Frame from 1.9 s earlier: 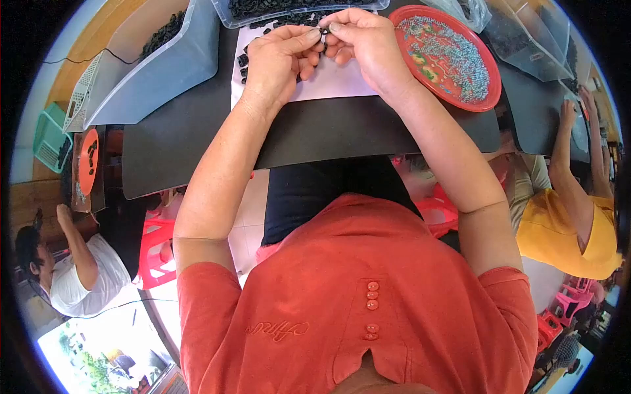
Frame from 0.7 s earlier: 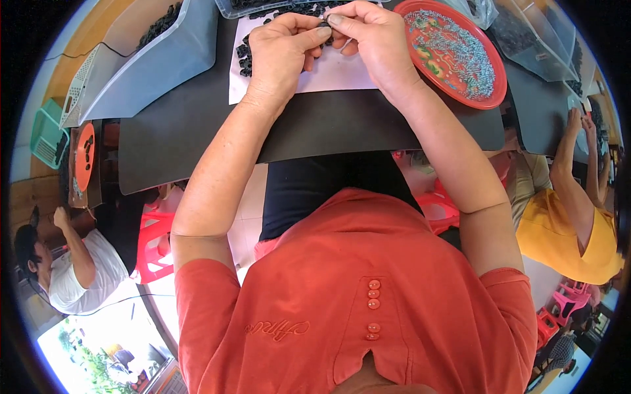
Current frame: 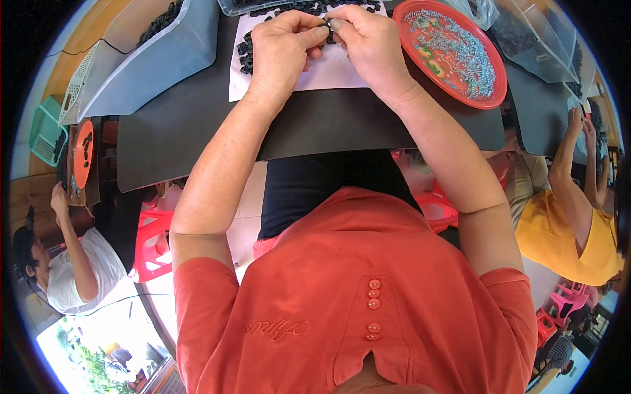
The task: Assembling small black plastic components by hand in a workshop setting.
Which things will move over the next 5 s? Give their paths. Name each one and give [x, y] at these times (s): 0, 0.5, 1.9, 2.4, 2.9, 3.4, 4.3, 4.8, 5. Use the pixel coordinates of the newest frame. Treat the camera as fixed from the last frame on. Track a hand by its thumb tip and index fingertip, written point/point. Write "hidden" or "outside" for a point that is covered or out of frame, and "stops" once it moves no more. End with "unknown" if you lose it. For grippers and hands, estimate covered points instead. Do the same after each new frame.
black plastic oval housing: [326, 27] [330, 29] [327, 28] outside hidden hidden hidden hidden hidden
black plastic oval housing: hidden hidden hidden hidden hidden [320, 27] [334, 27] [319, 22] [289, 3]
small metal spring: hidden hidden hidden hidden hidden [442, 27] [343, 24] hidden hidden
left hand: [326, 30]/[326, 30] [329, 34]/[328, 30] [320, 25]/[324, 28] outside [291, 21]/[288, 13] [318, 31]/[315, 26] [333, 32]/[331, 25] [317, 25]/[316, 24] [278, 7]/[283, 7]
right hand: [335, 23]/[331, 17] [341, 24]/[335, 19] [320, 37]/[337, 30] [408, 16]/[407, 10] [433, 41]/[435, 34] [445, 31]/[448, 32] [346, 20]/[341, 13] [327, 40]/[308, 6] [351, 8]/outside

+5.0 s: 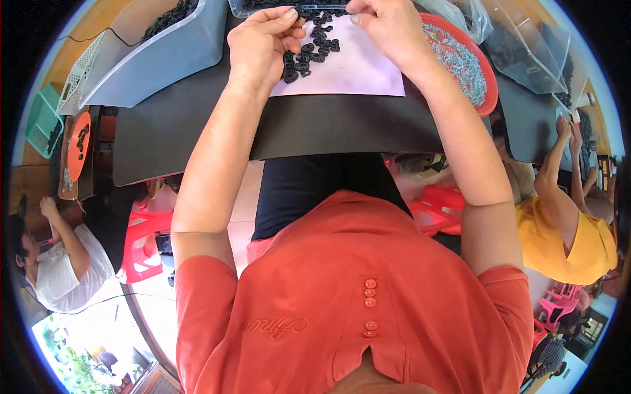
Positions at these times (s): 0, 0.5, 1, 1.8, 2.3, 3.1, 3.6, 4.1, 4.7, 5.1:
black plastic oval housing: [298, 11] [307, 19] [317, 26] [284, 13] [306, 14] [317, 20] [319, 23] [320, 28] [322, 29] [325, 32]
small black plastic insert: hidden hidden hidden hidden [318, 18] [325, 19] [326, 20] [325, 26] [328, 27] [331, 29]
left hand: [287, 13]/[292, 14] [298, 18]/[303, 21] [310, 26]/[313, 25] [276, 14]/[278, 14] [298, 16]/[302, 12] [314, 21]/[316, 18] [317, 23]/[319, 20] [320, 33]/[318, 29] stops
right hand: [355, 19]/[359, 9] [340, 40]/[336, 37] [343, 44]/[347, 40] [279, 59]/[278, 57] [323, 17]/[321, 21] [334, 16]/[328, 18] [333, 19]/[326, 21] [330, 25]/[328, 25] [333, 27]/[324, 24] [333, 30]/[333, 29]

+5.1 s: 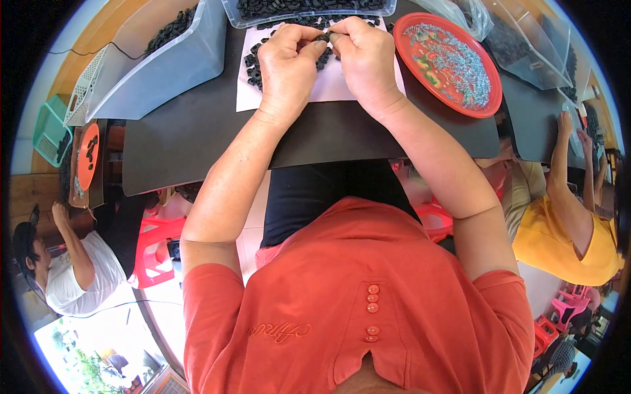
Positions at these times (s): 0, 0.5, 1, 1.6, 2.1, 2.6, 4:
left hand: [321, 43]/[320, 37] [319, 48]/[317, 44] [317, 40]/[317, 36] [312, 35]/[314, 33] [316, 31]/[318, 33] [318, 42]/[320, 44] [325, 41]/[327, 41]
right hand: [332, 36]/[332, 35] [329, 43]/[331, 38] [320, 48]/[322, 30] [318, 48]/[324, 37] [327, 42]/[329, 25] [316, 52]/[328, 41] [333, 34]/[329, 37]

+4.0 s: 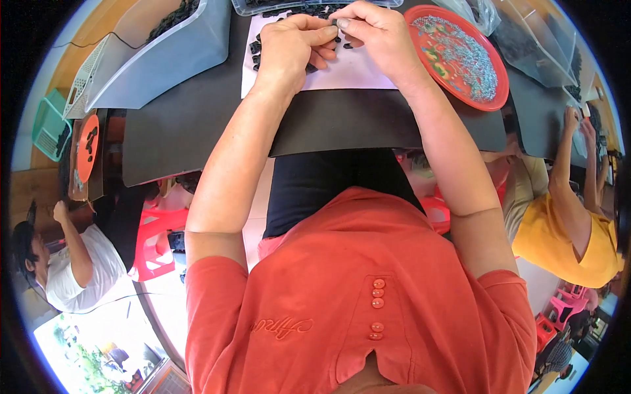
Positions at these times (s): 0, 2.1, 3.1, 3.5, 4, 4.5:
left hand: [332, 29]/[334, 30] [328, 31]/[328, 33] [326, 29]/[327, 33] [331, 32]/[333, 40] [312, 13]/[327, 24] outside
right hand: [340, 23]/[336, 25] [331, 42]/[340, 30] [329, 42]/[337, 27] [331, 40]/[342, 33] [333, 31]/[345, 21] [402, 46]/[413, 29]

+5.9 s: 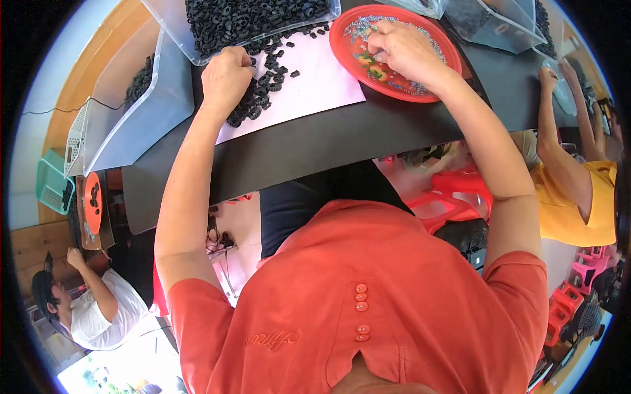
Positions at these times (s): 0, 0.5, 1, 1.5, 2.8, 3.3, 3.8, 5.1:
small metal spring: hidden [389, 36] [379, 38] [384, 33] [305, 37] [299, 36] [306, 32] hidden
left hand: [251, 70]/[246, 66] [287, 57]/[280, 57] [373, 37]/[375, 45] [362, 40]/[363, 46] [299, 46]/[295, 43] [298, 41]/[298, 46] [287, 40]/[293, 48] [238, 31]/[246, 37]
right hand: [379, 53]/[377, 47] [393, 36]/[395, 37] [383, 39]/[382, 35] [387, 34]/[385, 27] [307, 35]/[303, 26] [303, 32]/[301, 25] [311, 33]/[307, 16] [304, 24]/[301, 22]

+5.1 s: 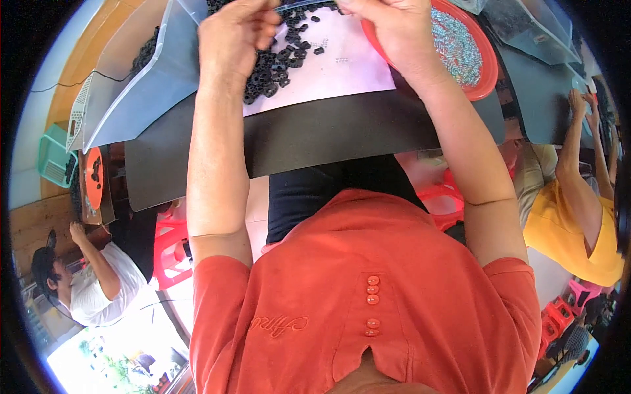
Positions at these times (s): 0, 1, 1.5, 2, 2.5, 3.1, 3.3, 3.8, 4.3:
black plastic oval housing: hidden hidden [276, 38] [309, 21] [319, 20] [291, 3] [292, 5] hidden hidden
left hand: [258, 0]/[266, 8] [261, 47]/[258, 40] [275, 45]/[269, 36] [307, 30]/[302, 27] [321, 27]/[318, 23] [287, 6]/[285, 9] [290, 10]/[290, 12] [281, 11]/[283, 10] [264, 15]/[274, 13]
right hand: outside [337, 6]/[333, 9] [331, 11]/[328, 15] [332, 14]/[324, 13] [330, 19]/[327, 13] [331, 45]/[326, 43] [328, 46]/[327, 42] [309, 40]/[311, 37] [266, 53]/[264, 47]

